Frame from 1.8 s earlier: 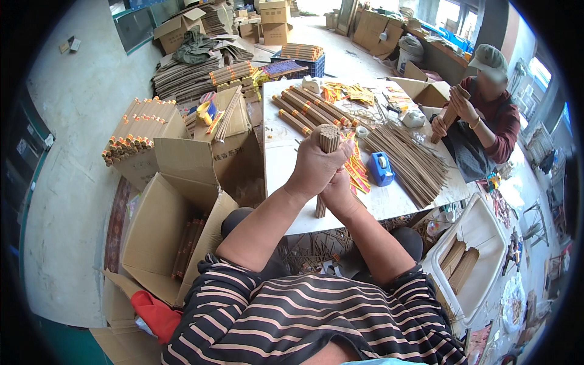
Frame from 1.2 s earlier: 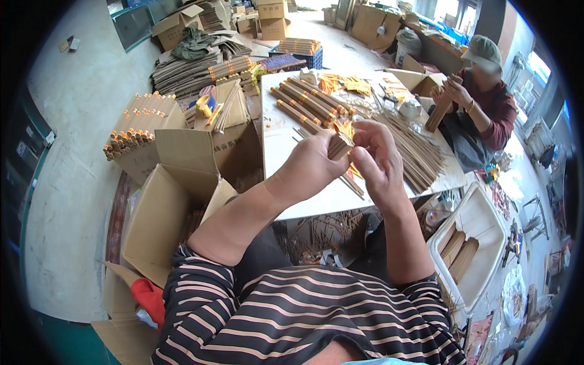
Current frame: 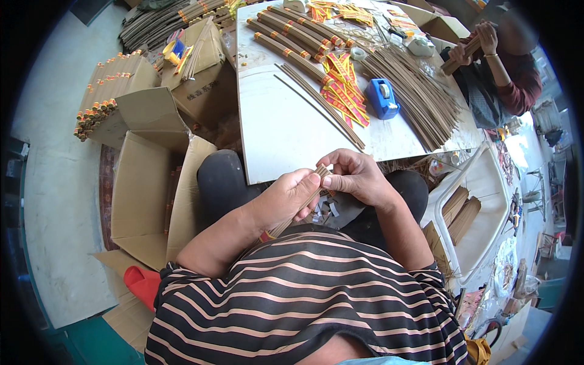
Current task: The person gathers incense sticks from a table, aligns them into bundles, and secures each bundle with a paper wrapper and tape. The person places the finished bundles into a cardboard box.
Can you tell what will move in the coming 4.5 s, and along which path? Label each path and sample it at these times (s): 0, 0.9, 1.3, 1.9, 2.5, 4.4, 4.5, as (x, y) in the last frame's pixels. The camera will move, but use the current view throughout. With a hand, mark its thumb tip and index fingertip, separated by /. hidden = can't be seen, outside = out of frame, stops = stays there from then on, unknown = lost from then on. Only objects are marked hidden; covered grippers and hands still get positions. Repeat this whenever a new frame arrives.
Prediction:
bundle of brown incense sticks: (272, 232) (263, 215) (265, 232) (265, 239) (266, 239) (308, 211) (308, 211)
red and yellow paper wrapper: hidden (346, 91) (310, 174) (310, 177) (313, 173) (326, 182) (325, 182)
left hand: (318, 174)/(324, 190) (299, 155)/(307, 173) (306, 172)/(317, 177) (300, 175)/(319, 185) (302, 170)/(317, 189) (319, 189)/(319, 165) (319, 189)/(320, 165)
right hand: (324, 176)/(321, 165) (347, 95)/(346, 94) (315, 173)/(317, 179) (316, 177)/(318, 183) (316, 177)/(320, 185) (328, 190)/(320, 184) (328, 191)/(319, 183)

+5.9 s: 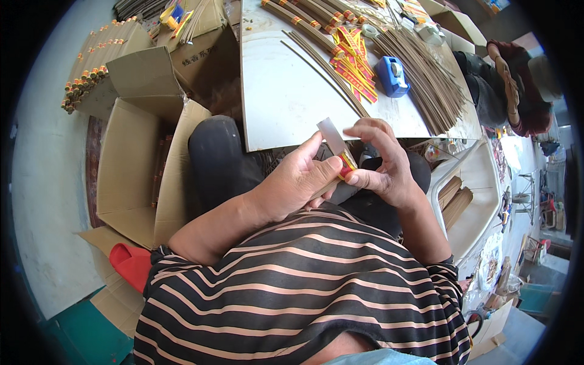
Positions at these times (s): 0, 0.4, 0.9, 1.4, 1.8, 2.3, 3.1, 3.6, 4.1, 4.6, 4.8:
bundle of brown incense sticks: (319, 193) (316, 194) (316, 192) (328, 154) (332, 167) (334, 196) (316, 202) (313, 202) (312, 179) (294, 201) (293, 203)
red and yellow paper wrapper: (343, 159) (348, 169) (348, 168) (341, 149) (344, 150) (350, 164) (352, 188) (355, 181) (335, 148) (336, 156) (337, 156)
left hand: (340, 159)/(334, 139) (338, 159)/(330, 142) (340, 156)/(331, 143) (336, 154)/(308, 120) (345, 158)/(313, 118) (353, 172)/(331, 138) (336, 160)/(347, 150) (345, 160)/(356, 149) (332, 149)/(332, 148) (327, 142)/(338, 149) (328, 141)/(342, 150)
right hand: (344, 186)/(351, 137) (343, 183)/(362, 174) (343, 180)/(361, 175) (341, 162)/(348, 158) (346, 165)/(337, 155) (357, 176)/(346, 169) (356, 190)/(349, 179) (382, 178)/(361, 186) (338, 156)/(341, 163) (342, 160)/(344, 157) (342, 161)/(343, 144)

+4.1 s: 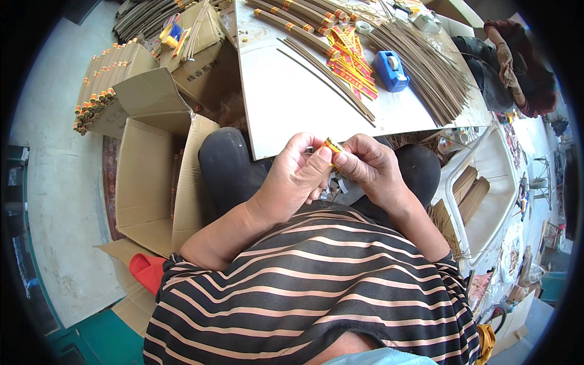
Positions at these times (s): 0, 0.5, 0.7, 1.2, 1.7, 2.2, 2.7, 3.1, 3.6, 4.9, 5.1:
bundle of brown incense sticks: (312, 182) (295, 205) (295, 206) (297, 204) (317, 134) (356, 88) (358, 91) (358, 90) (361, 84) (305, 181) (308, 181)
red and yellow paper wrapper: (332, 150) (334, 158) (335, 157) (347, 158) (369, 72) (385, 42) (386, 43) (386, 43) (390, 35) (373, 100) (373, 99)
piece of clear tape: hidden hidden hidden hidden hidden (393, 77) (401, 86) (397, 90) (411, 91) (379, 103) hidden
left hand: (327, 152)/(331, 150) (322, 145)/(336, 150) (323, 144)/(340, 152) (346, 157)/(352, 169) (369, 65)/(369, 81) (387, 37)/(388, 47) (389, 40)/(389, 48) (390, 40)/(389, 48) (392, 31)/(391, 43) (381, 119)/(378, 118) (382, 116)/(380, 111)
right hand: (335, 158)/(341, 164) (340, 161)/(343, 158) (339, 163)/(340, 145) (349, 167)/(353, 157) (408, 78)/(411, 74) (394, 78)/(396, 84) (402, 88)/(402, 93) (399, 89)/(399, 93) (417, 90)/(415, 94) (384, 112)/(389, 116) (382, 111)/(389, 116)

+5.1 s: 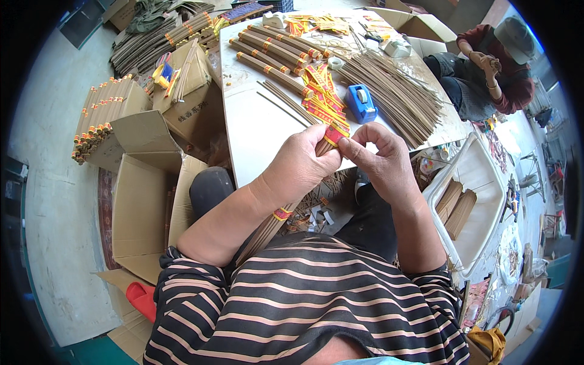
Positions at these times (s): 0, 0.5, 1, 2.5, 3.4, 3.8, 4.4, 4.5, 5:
bundle of brown incense sticks: (281, 214) (281, 216) (286, 218) (297, 214) (325, 124) (319, 87) (283, 102) (260, 109) (270, 161)
red and yellow paper wrapper: (334, 136) (332, 141) (338, 146) (345, 152) (216, 109) (290, 154) (285, 160) (289, 176) (322, 234)
left hand: (342, 150)/(342, 146) (339, 149)/(340, 157) (328, 131)/(340, 158) (335, 124)/(362, 120) (200, 107)/(233, 100) (282, 168)/(289, 170) (246, 122)/(233, 100) (253, 113)/(237, 77) (216, 70)/(219, 92)
right hand: (341, 146)/(351, 149) (338, 151)/(350, 151) (340, 155)/(355, 155) (355, 157)/(349, 146) (324, 134)/(332, 105) (292, 108)/(297, 102) (264, 128)/(273, 124) (255, 143)/(261, 134) (266, 185)/(282, 182)

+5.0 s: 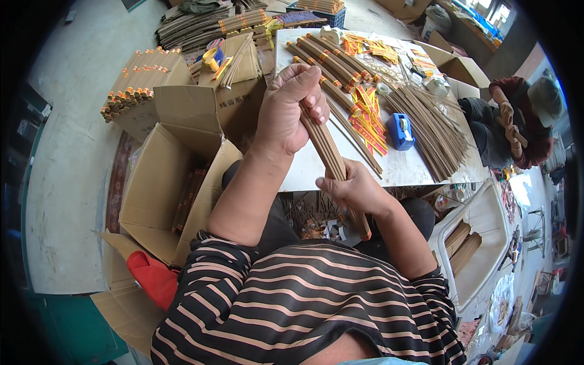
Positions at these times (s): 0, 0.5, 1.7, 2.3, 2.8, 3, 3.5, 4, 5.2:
bundle of brown incense sticks: (332, 160) (351, 145) (355, 137) (379, 141) (286, 253) (285, 256) (314, 239) (318, 208) (325, 207)
red and yellow paper wrapper: hidden hidden hidden hidden hidden hidden hidden (369, 139) (341, 191)
left hand: (311, 65)/(307, 85) (401, 88)/(391, 67) (400, 116)/(389, 81) (378, 155)/(369, 106) (367, 188)/(368, 208) (360, 196)/(358, 214) (349, 194)/(355, 214) (340, 178)/(341, 199) (338, 187)/(345, 196)
right hand: (316, 182)/(330, 184) (317, 151)/(322, 138) (324, 147)/(329, 128) (379, 147)/(392, 129) (371, 179)/(365, 184) (368, 182)/(358, 190) (358, 204)/(351, 196) (365, 137)/(370, 132) (343, 191)/(349, 198)

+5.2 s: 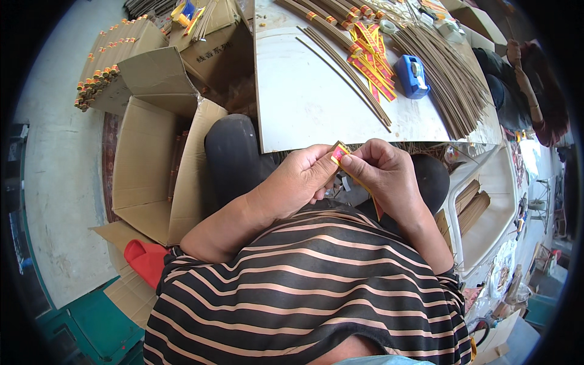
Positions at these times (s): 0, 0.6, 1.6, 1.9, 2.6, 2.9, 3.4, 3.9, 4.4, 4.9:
bundle of brown incense sticks: (321, 178) (325, 186) (340, 158) (347, 173) (346, 190) (348, 200) (345, 205) (329, 207) (326, 209) (332, 181)
red and yellow paper wrapper: (341, 157) (348, 159) (352, 155) (354, 157) (359, 166) (359, 174) (366, 176) (369, 186) (369, 185) (353, 172)
left hand: (337, 153)/(347, 160) (339, 158)/(349, 177) (348, 160)/(349, 156) (352, 168)/(349, 146) (363, 179)/(340, 141) (365, 180)/(343, 144) (363, 181)/(348, 147) (351, 166)/(358, 154) (355, 165)/(371, 165) (350, 167)/(339, 137)
right hand: (344, 159)/(351, 166) (345, 168)/(356, 175) (352, 168)/(359, 170) (357, 174)/(353, 172) (365, 187)/(357, 178) (367, 184)/(358, 180) (366, 187)/(362, 177) (374, 191)/(364, 179) (374, 201)/(368, 182) (368, 170)/(364, 172)

